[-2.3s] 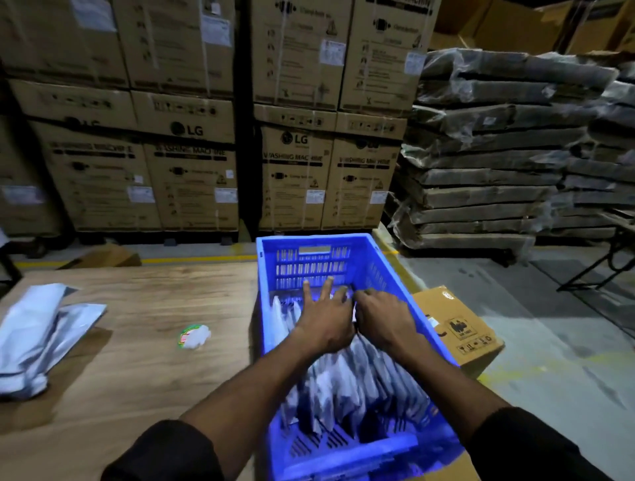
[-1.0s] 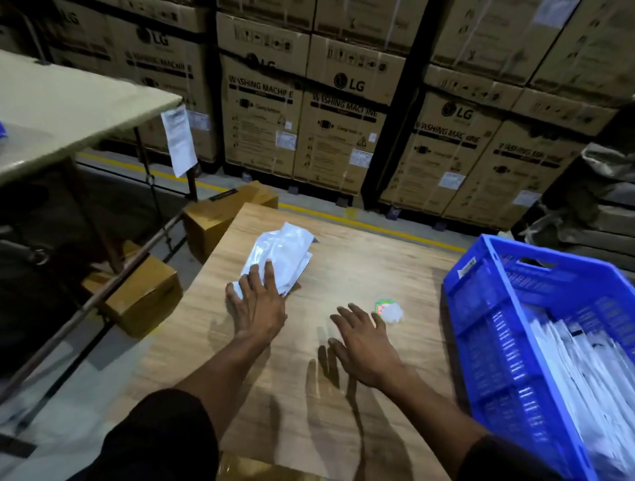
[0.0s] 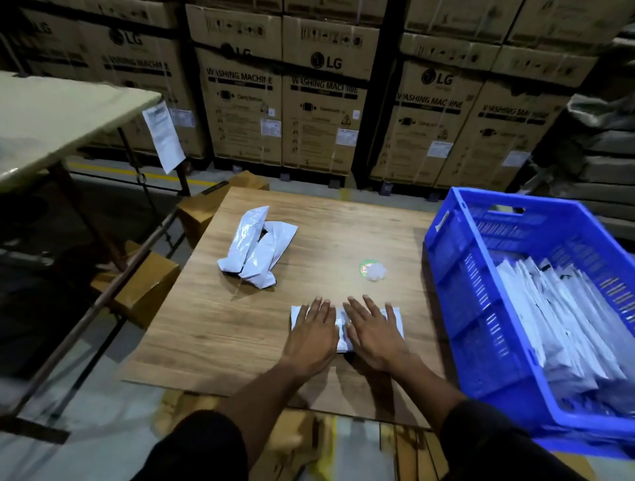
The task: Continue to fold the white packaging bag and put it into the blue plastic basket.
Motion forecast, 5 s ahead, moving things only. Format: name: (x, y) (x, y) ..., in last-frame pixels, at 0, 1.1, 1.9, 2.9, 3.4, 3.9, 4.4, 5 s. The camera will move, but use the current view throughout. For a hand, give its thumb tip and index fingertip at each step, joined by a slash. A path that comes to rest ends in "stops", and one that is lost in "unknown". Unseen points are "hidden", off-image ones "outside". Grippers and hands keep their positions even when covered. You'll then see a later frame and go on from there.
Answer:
left hand: (332, 339)/(326, 330) (337, 342)/(328, 322) (333, 337)/(329, 323) (332, 344)/(326, 320) (346, 347)/(343, 329) (337, 345)/(333, 324) (332, 342)/(332, 326) (332, 341)/(324, 320)
right hand: (350, 330)/(352, 321) (346, 338)/(343, 310) (345, 335)/(344, 314) (360, 336)/(369, 311) (358, 340)/(357, 317) (359, 342)/(358, 320) (347, 348)/(343, 326) (348, 344)/(354, 315)

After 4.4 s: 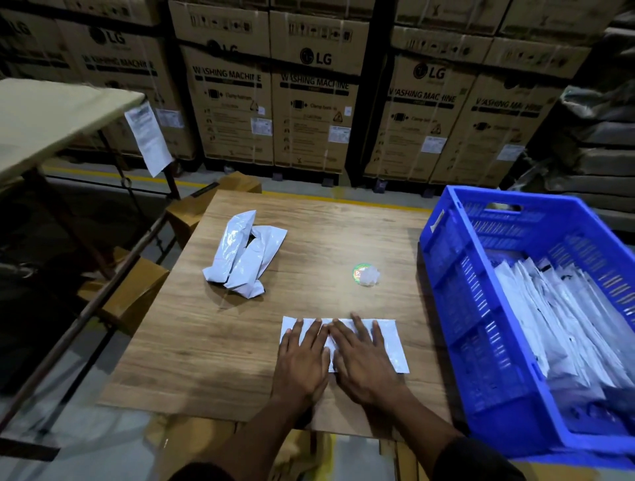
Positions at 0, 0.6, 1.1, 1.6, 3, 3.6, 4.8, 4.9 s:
white packaging bag: (341, 344) (339, 346) (342, 345) (337, 346) (336, 340) (352, 359) (344, 363) (344, 363)
left hand: (324, 352)/(324, 335) (324, 351)/(315, 328) (324, 360)/(316, 325) (328, 363)/(321, 331) (288, 353)/(309, 335) (310, 358)/(310, 324) (329, 364)/(325, 343) (330, 365)/(325, 342)
right hand: (340, 359)/(336, 334) (340, 355)/(347, 323) (353, 358)/(368, 324) (339, 363)/(340, 330) (341, 389)/(336, 384) (382, 346)/(365, 352) (343, 370)/(343, 341) (349, 371)/(352, 344)

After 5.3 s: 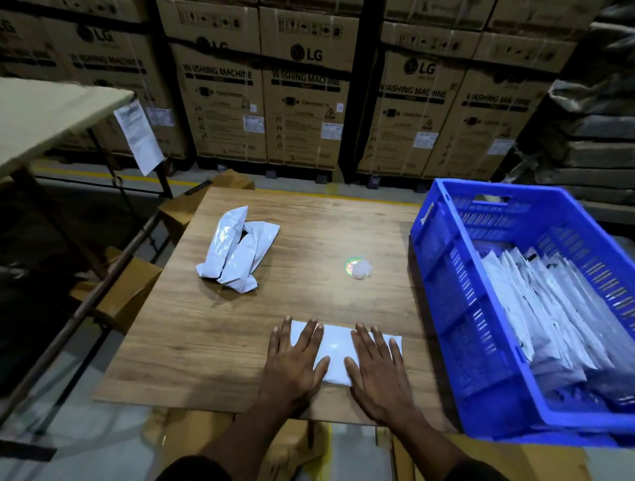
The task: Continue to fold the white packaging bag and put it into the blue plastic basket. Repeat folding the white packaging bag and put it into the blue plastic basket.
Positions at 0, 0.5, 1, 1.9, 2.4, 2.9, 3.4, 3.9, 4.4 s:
white packaging bag: (338, 354) (339, 354) (338, 354) (339, 355) (340, 354) (339, 351) (330, 340) (331, 332) (382, 298)
left hand: (325, 355)/(316, 332) (328, 361)/(320, 340) (334, 366)/(328, 338) (325, 365)/(324, 340) (321, 358)/(317, 337) (322, 352)/(317, 333) (294, 358)/(306, 343) (296, 358)/(312, 323) (320, 377)/(310, 351)
right hand: (351, 358)/(355, 334) (346, 365)/(347, 337) (342, 369)/(342, 339) (339, 370)/(337, 343) (351, 369)/(356, 338) (350, 389)/(354, 359) (350, 375)/(349, 362) (350, 380)/(346, 371) (389, 315)/(376, 304)

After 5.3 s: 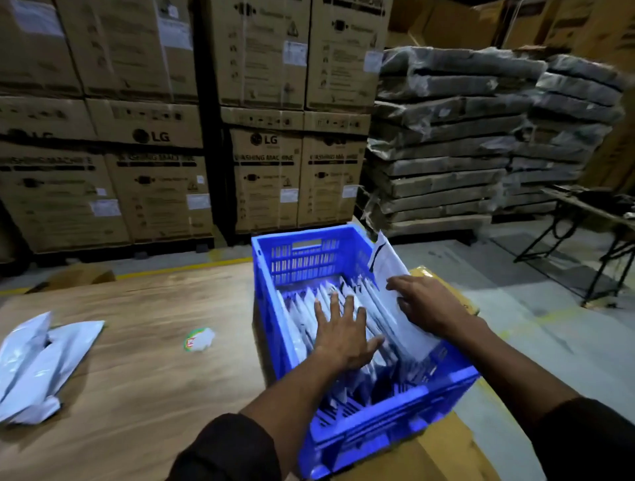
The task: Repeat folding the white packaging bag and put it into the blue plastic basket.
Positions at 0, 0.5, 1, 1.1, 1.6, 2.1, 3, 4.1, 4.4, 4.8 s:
white packaging bag: (399, 293) (403, 298) (403, 288) (400, 285) (387, 289) (379, 301) hidden hidden hidden hidden
white packaging bag: (52, 370) (52, 370) (52, 370) (52, 370) (52, 370) (52, 370) (52, 370) (175, 389) (185, 416) (182, 417)
left hand: (379, 334)/(359, 303) (389, 334)/(369, 304) (405, 324)/(393, 306) (405, 323)/(393, 309) (391, 331)/(385, 311) (388, 336)/(376, 317) (208, 318)/(196, 308) (102, 465)/(135, 397) (109, 475)/(144, 415) (144, 472)/(137, 422)
right hand: (406, 301)/(390, 289) (409, 300)/(397, 296) (408, 298)/(397, 290) (405, 301)/(395, 289) (393, 309)/(385, 301) (383, 329)/(377, 317) (219, 293)/(223, 281) (168, 402)/(179, 382) (172, 432)/(183, 403) (164, 442)/(175, 402)

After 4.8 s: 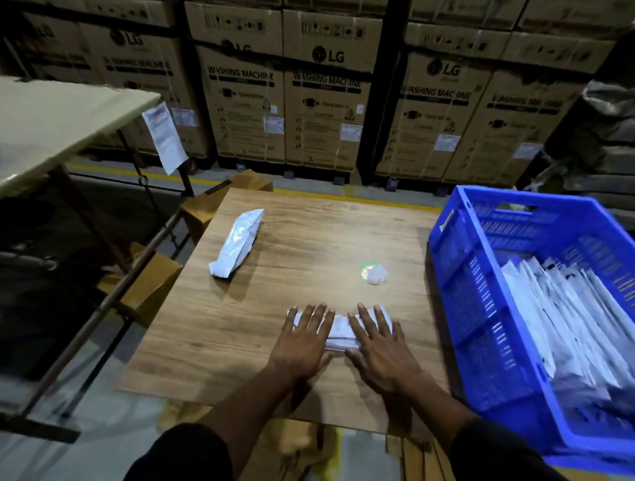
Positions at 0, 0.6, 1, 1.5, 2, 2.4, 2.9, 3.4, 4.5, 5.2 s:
white packaging bag: (340, 330) (341, 319) (349, 318) (347, 326) (348, 328) stops
left hand: (328, 365)/(322, 323) (322, 363)/(316, 319) (323, 352)/(309, 316) (318, 335)/(308, 336) (326, 331)/(323, 312) (327, 339)/(324, 315) (327, 340)/(323, 315) (329, 329)/(325, 308) (333, 339)/(336, 322) (327, 336)/(329, 313)
right hand: (349, 351)/(354, 321) (344, 340)/(358, 306) (336, 344)/(339, 315) (344, 328)/(341, 308) (338, 336)/(338, 314) (338, 338)/(335, 310) (338, 339)/(336, 310) (344, 333)/(354, 312) (347, 338)/(349, 316) (342, 342)/(341, 311)

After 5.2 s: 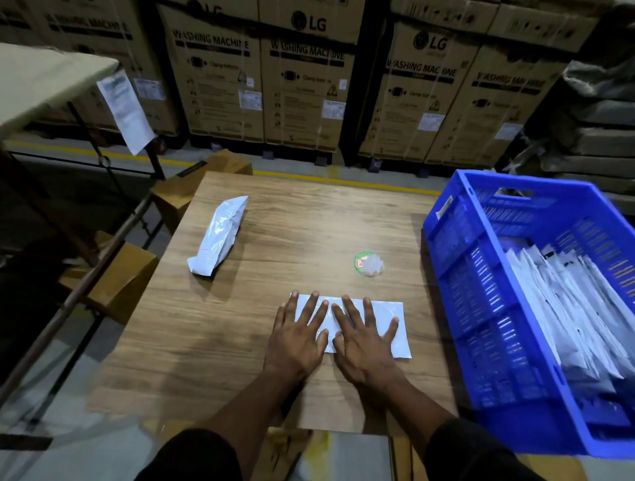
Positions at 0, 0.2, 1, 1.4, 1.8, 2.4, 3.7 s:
white packaging bag: (347, 325) (345, 326) (346, 326) (345, 329) (339, 336) (338, 338) (348, 356)
left hand: (323, 334)/(323, 308) (321, 334)/(321, 308) (330, 336)/(328, 313) (329, 345)/(322, 319) (320, 353)/(316, 326) (321, 362)/(315, 325) (315, 378)/(308, 345)
right hand: (339, 340)/(336, 307) (344, 338)/(348, 309) (343, 333)/(343, 307) (355, 339)/(363, 310) (349, 355)/(351, 327) (354, 368)/(355, 365) (377, 340)/(359, 349)

